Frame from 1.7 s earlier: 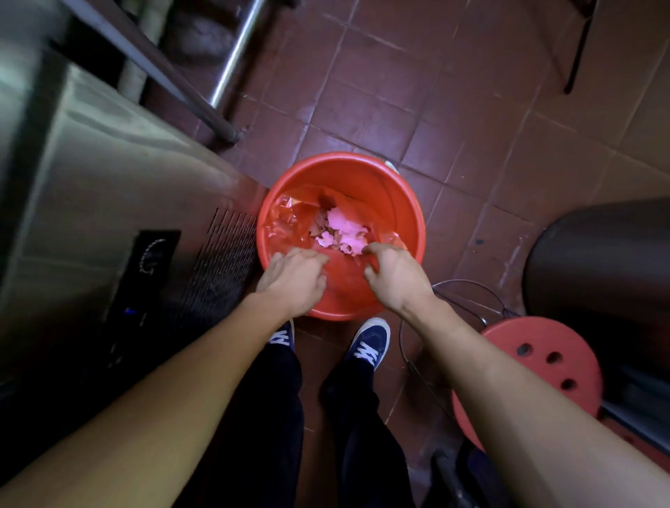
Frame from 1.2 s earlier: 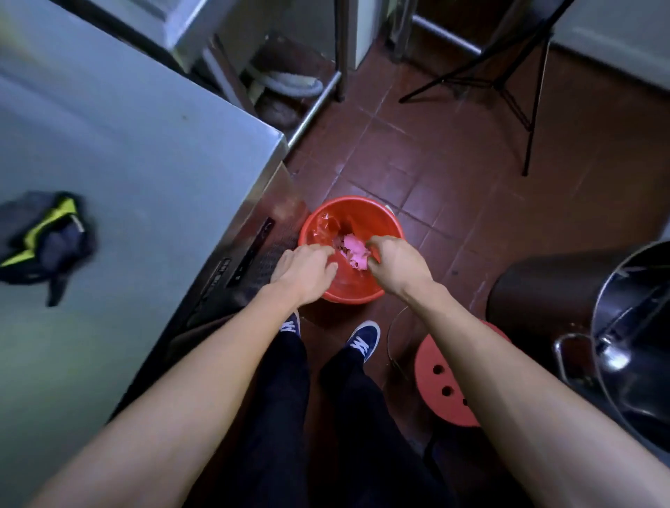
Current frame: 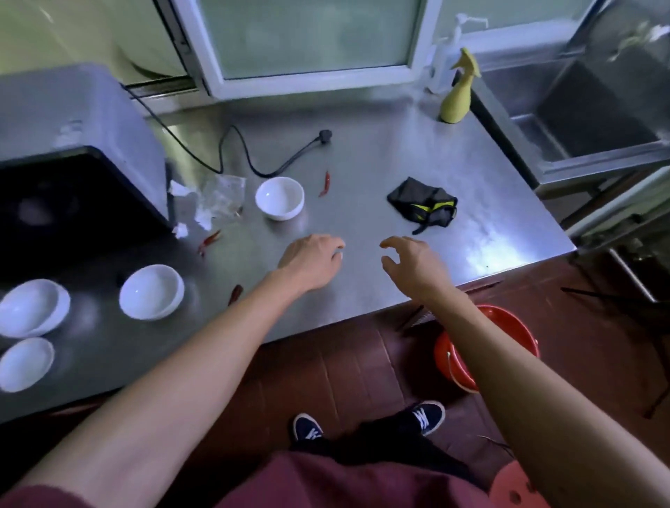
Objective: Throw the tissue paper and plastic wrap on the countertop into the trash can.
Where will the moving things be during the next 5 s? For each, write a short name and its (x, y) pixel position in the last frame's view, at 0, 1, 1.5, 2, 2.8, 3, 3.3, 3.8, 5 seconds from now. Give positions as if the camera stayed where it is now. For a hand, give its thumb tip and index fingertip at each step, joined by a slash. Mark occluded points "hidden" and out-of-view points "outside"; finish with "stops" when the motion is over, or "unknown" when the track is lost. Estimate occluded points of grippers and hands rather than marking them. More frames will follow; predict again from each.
small white tissue scrap: (180, 230) (180, 230) (180, 230) (190, 223) (205, 213) (209, 216) (207, 223) hidden hidden
crumpled white tissue: (181, 190) (181, 190) (181, 190) (181, 190) (181, 190) (181, 190) (181, 190) (178, 188) (216, 185)
clear plastic wrap: (221, 198) (221, 198) (221, 198) (221, 196) (226, 182) (227, 181) (225, 175) (233, 161) (249, 158)
left hand: (339, 252)/(343, 246) (167, 243)/(167, 235) (180, 238)/(182, 228) (175, 244)/(186, 236) (202, 221)/(209, 219) (202, 224)/(211, 218) (194, 223)/(206, 217) (194, 198)/(200, 195) (200, 188)/(211, 186)
right hand: (387, 257)/(384, 244) (232, 231)/(224, 217) (225, 215)/(213, 197) (224, 210)/(222, 208) (233, 190)/(226, 186) (233, 187)/(230, 183) (231, 180)/(229, 177) (239, 170)/(238, 164) (260, 171)/(252, 162)

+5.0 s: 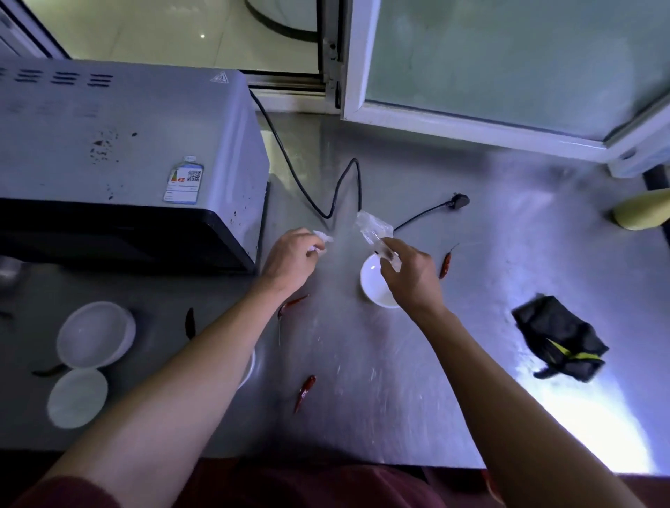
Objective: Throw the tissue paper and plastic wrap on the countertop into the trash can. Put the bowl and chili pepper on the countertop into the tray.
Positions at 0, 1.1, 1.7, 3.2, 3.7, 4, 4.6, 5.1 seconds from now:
crumpled white tissue: (321, 239) (541, 495) outside (555, 464) hidden hidden hidden hidden
clear plastic wrap: (376, 233) outside outside (559, 495) (555, 488) (555, 488) hidden hidden
left hand: (307, 250)/(319, 249) (526, 506)/outside outside (557, 465)/(561, 472) (539, 470)/(536, 464) (562, 491)/(557, 483) outside outside
right hand: (387, 262)/(381, 245) outside outside outside/(553, 500) (554, 506)/(551, 498) outside outside outside

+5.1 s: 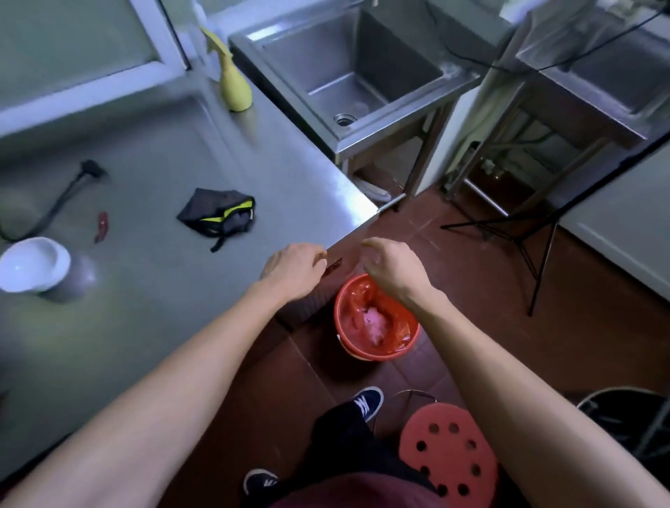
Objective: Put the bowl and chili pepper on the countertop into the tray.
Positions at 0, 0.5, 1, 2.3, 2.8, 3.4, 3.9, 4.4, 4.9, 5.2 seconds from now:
white bowl: (33, 265) (33, 265) (33, 265) (33, 265) (31, 267) outside outside outside outside outside
left hand: (324, 259)/(325, 255) (98, 402)/(109, 382) outside outside outside outside outside outside outside outside
right hand: (372, 261)/(363, 250) (160, 371)/(160, 340) outside outside outside outside outside outside outside outside

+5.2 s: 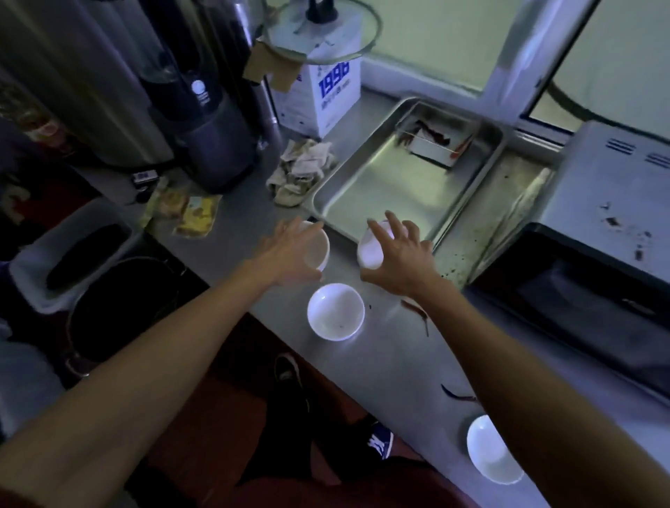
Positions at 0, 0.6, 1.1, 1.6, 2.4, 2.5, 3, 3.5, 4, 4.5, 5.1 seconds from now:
white bowl: (308, 247) (345, 196) (369, 195) (392, 161) (396, 151) stops
white bowl: (379, 248) (394, 214) (403, 209) (430, 174) (436, 169) stops
white bowl: (336, 312) (336, 312) (336, 312) (336, 312) (336, 312) (336, 312) (336, 312) (340, 314) (364, 316) (444, 338) (483, 338)
left hand: (321, 278)/(319, 221) (345, 220)/(366, 180) (366, 216)/(387, 186) (397, 180)/(410, 154) (382, 177)/(396, 165) (378, 185)/(391, 174) (359, 240)/(372, 231) (337, 337)/(361, 293) (353, 350)/(392, 309) (425, 368)/(481, 339) (469, 374)/(515, 333)
right hand: (361, 275)/(372, 220) (372, 227)/(395, 190) (381, 216)/(406, 189) (406, 179)/(427, 160) (412, 181)/(423, 174) (406, 193)/(417, 185) (386, 257)/(395, 245) (369, 328)/(381, 309) (404, 358)/(417, 341) (480, 402)/(517, 389) (490, 389)/(552, 366)

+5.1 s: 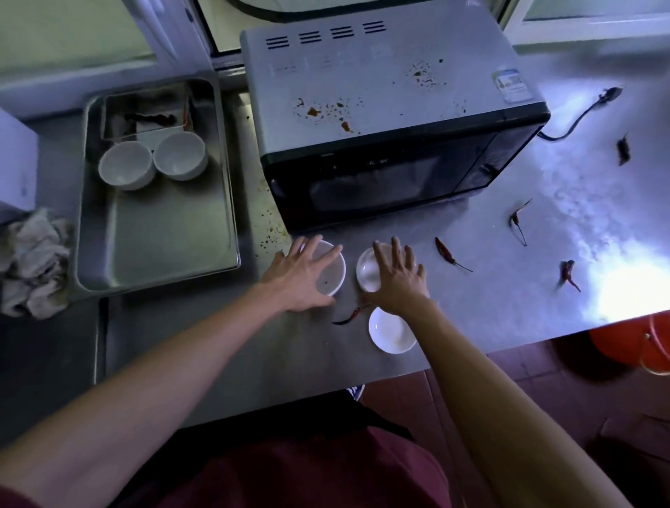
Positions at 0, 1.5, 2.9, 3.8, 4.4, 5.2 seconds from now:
white bowl: (320, 268) (138, 245) (122, 206) stops
white bowl: (380, 269) (184, 235) (180, 197) stops
small white bowl: (392, 330) (392, 330) hidden (388, 326) (388, 323) (171, 246)
left hand: (335, 301)/(338, 242) (144, 268)/(138, 218) (145, 223)/(147, 194) (313, 312)/(325, 294) (299, 328)/(307, 312) (119, 280)/(124, 265)
right hand: (359, 294)/(378, 240) (163, 261)/(166, 209) (167, 215)/(179, 188) (363, 344)/(384, 316) (370, 340)/(382, 302) (154, 271)/(154, 229)

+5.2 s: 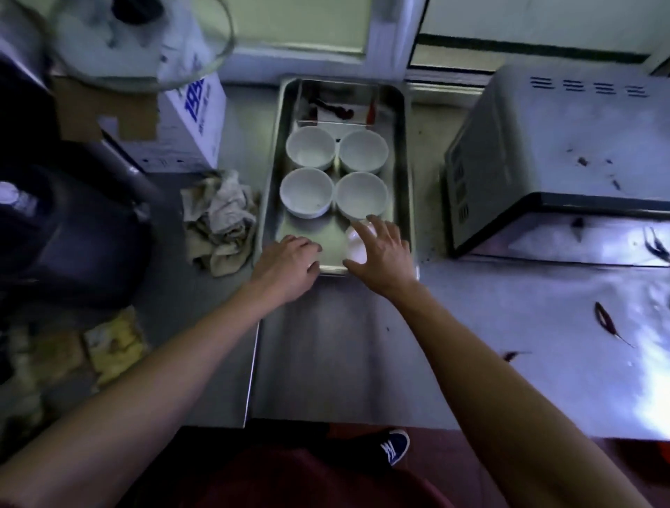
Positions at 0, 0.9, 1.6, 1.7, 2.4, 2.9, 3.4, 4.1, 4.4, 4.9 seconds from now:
small white bowl: (363, 243) (334, 242) stops
dried red chili pepper: (424, 306) (424, 306) (439, 309) (436, 310) (442, 317) (413, 255) (329, 149) (322, 122) (313, 114) (313, 114)
dried red chili pepper: (511, 356) (511, 356) (511, 356) (515, 361) (499, 360) (450, 278) (381, 168) (356, 104) (342, 111) (338, 114)
left hand: (316, 264)/(317, 250) (316, 254)/(320, 242) (440, 310)/(449, 297) (434, 313)/(441, 307) (446, 320)/(449, 320) (417, 257)/(424, 253) (328, 150)/(336, 145) (319, 112)/(329, 107) (312, 122)/(324, 122) (329, 133)/(333, 126)
right hand: (347, 264)/(356, 224) (348, 252)/(347, 236) (525, 362)/(516, 348) (537, 367)/(519, 358) (503, 364)/(504, 362) (455, 284)/(454, 284) (379, 172)/(380, 174) (355, 109)/(354, 106) (345, 113)/(341, 113) (360, 133)/(358, 120)

